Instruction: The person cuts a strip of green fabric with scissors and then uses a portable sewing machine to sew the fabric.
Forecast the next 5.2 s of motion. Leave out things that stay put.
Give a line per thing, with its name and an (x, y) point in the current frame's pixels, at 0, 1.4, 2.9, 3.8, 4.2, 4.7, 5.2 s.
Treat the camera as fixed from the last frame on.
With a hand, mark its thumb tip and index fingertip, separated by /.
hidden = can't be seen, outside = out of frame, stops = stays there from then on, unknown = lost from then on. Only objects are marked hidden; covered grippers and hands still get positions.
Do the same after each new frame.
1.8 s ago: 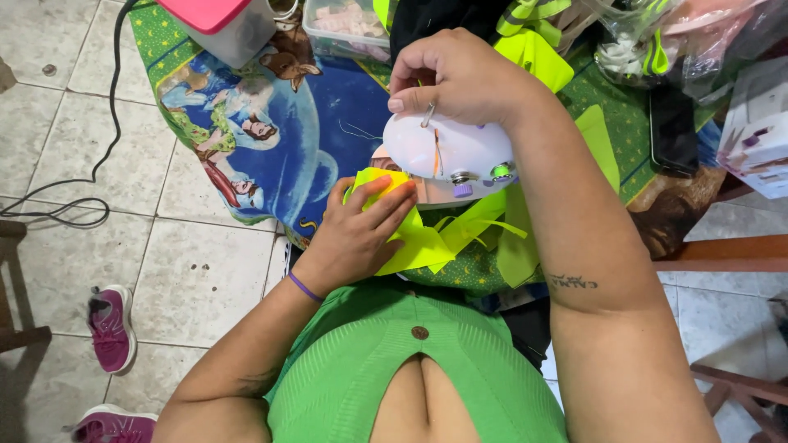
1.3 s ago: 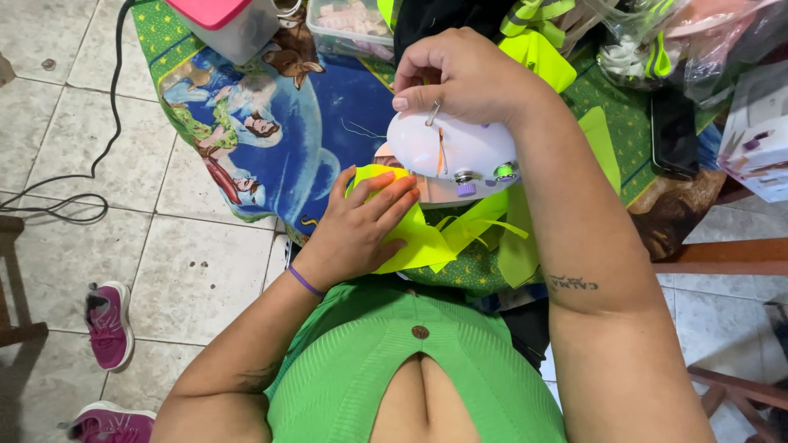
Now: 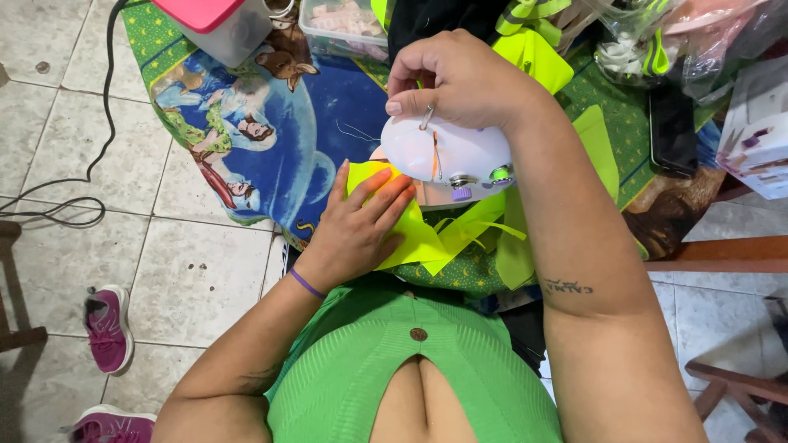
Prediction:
neon yellow-green fabric piece: (406, 224) (405, 226) (387, 222) (392, 240) (395, 236) (394, 231) (396, 226)
left hand: (399, 236)/(410, 190) (403, 243)/(411, 191) (413, 260)/(412, 212) (412, 205)/(408, 197) (403, 206)/(412, 195) (396, 198)/(411, 192) (395, 195)/(412, 188)
right hand: (388, 111)/(396, 103) (478, 8)/(463, 1) (410, 241)/(420, 253) (413, 238)/(421, 253) (425, 251)/(439, 247) (514, 181)/(505, 127) (509, 178)/(504, 129)

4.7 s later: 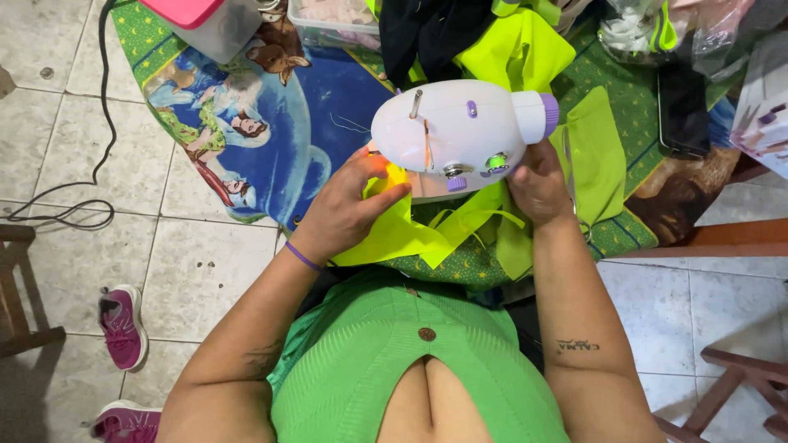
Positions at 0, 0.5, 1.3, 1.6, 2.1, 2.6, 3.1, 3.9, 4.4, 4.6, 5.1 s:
neon yellow-green fabric piece: (393, 225) (394, 220) (393, 222) (393, 222) (393, 222) (393, 223) (393, 220) (394, 218) (391, 217) (394, 218) (383, 208)
left hand: (394, 192)/(409, 185) (392, 189)/(409, 180) (393, 187)/(409, 181) (392, 187)/(408, 182) (392, 189)/(408, 182) (396, 191)/(409, 181) (392, 191)/(403, 179) (390, 195)/(397, 179) (389, 197)/(397, 183) (392, 201)/(395, 183) (396, 217)/(401, 189)
right hand: (514, 170)/(504, 114) (509, 167)/(503, 116) (510, 168)/(505, 114) (508, 167)/(506, 112) (511, 167)/(508, 112) (514, 166)/(505, 110) (510, 166)/(503, 112) (509, 168)/(501, 116) (548, 185)/(540, 195) (430, 221)/(441, 210) (406, 219)/(411, 225)

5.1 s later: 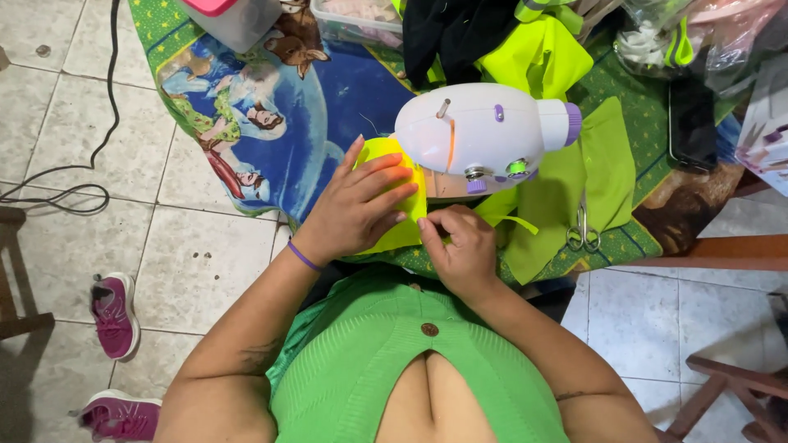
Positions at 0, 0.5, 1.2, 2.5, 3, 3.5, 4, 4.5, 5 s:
neon yellow-green fabric piece: (399, 207) (398, 205) (401, 210) (409, 217) stops
right hand: (421, 218)/(425, 224) (420, 218)/(427, 223) (419, 221)/(426, 221) (440, 206)/(450, 203) (452, 199)/(462, 201) (451, 191)/(457, 196) (463, 212)/(473, 209) (457, 199)/(466, 205) (456, 181)/(463, 190)

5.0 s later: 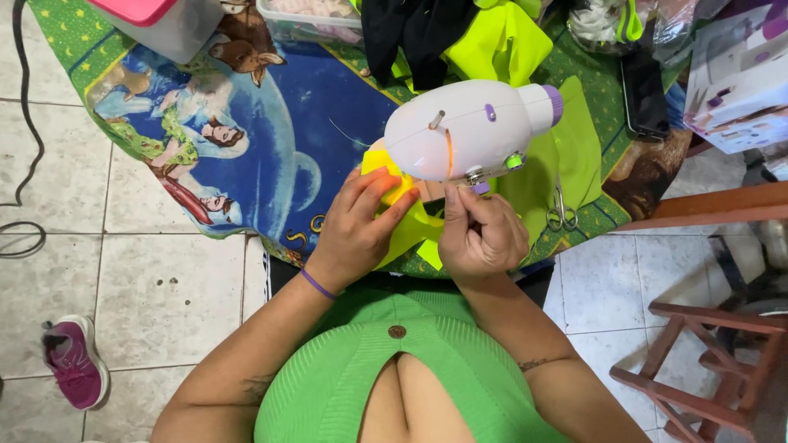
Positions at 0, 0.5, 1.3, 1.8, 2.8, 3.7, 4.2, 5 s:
right hand: (453, 184)/(462, 192) (454, 183)/(462, 191) (457, 184)/(461, 192) (453, 183)/(459, 189) (466, 175)/(470, 176) (461, 172)/(487, 132) (464, 175)/(490, 132) (470, 172)/(492, 137)

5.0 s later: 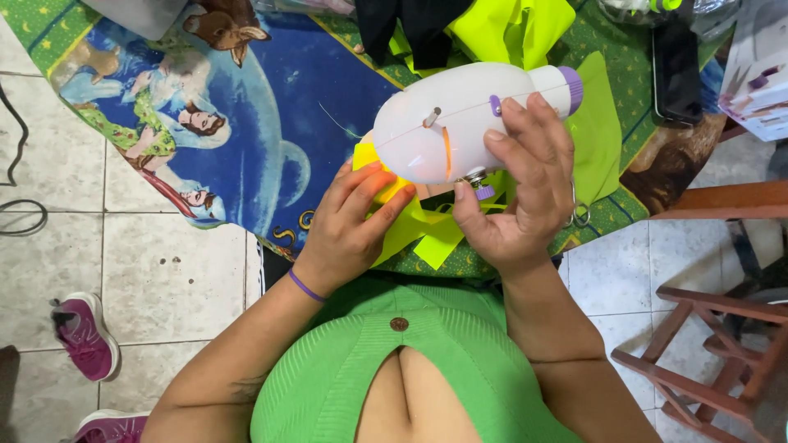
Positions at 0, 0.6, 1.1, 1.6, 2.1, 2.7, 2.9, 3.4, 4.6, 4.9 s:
left hand: (378, 205)/(409, 190) (381, 205)/(409, 190) (384, 203)/(410, 191) (393, 206)/(411, 191) (398, 205)/(415, 192) (398, 205)/(414, 192) (389, 203)/(414, 193) (381, 203)/(413, 192) (393, 205)/(416, 195) (380, 213)/(361, 172)
right hand: (465, 178)/(491, 141) (465, 185)/(493, 141) (468, 177)/(492, 140) (473, 238)/(497, 226) (420, 231)/(426, 230) (537, 207)/(542, 199) (497, 44)/(464, 30) (372, 102)/(410, 111) unknown

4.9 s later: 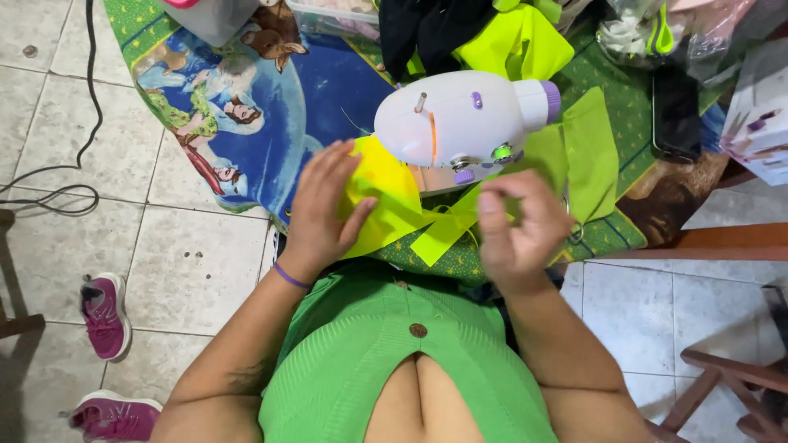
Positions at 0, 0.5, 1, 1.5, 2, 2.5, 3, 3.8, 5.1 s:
neon yellow-green fabric piece: (384, 199) (373, 208) (374, 200) (382, 202) (382, 199) (382, 202) (383, 210) stops
left hand: (375, 195)/(361, 156) (340, 205)/(329, 200) (356, 198)/(357, 187) (397, 209)/(404, 189) (401, 212)/(406, 189) (401, 214)/(407, 191) (413, 185)/(382, 152) (406, 188)/(371, 145) (403, 189)/(370, 145)
right hand: (492, 189)/(491, 182) (415, 226)/(419, 242) (408, 230)/(418, 242) (410, 228)/(419, 242) (407, 228)/(418, 240) (408, 228)/(419, 243) (409, 227)/(417, 241) (509, 173)/(541, 129) (512, 163)/(515, 103)

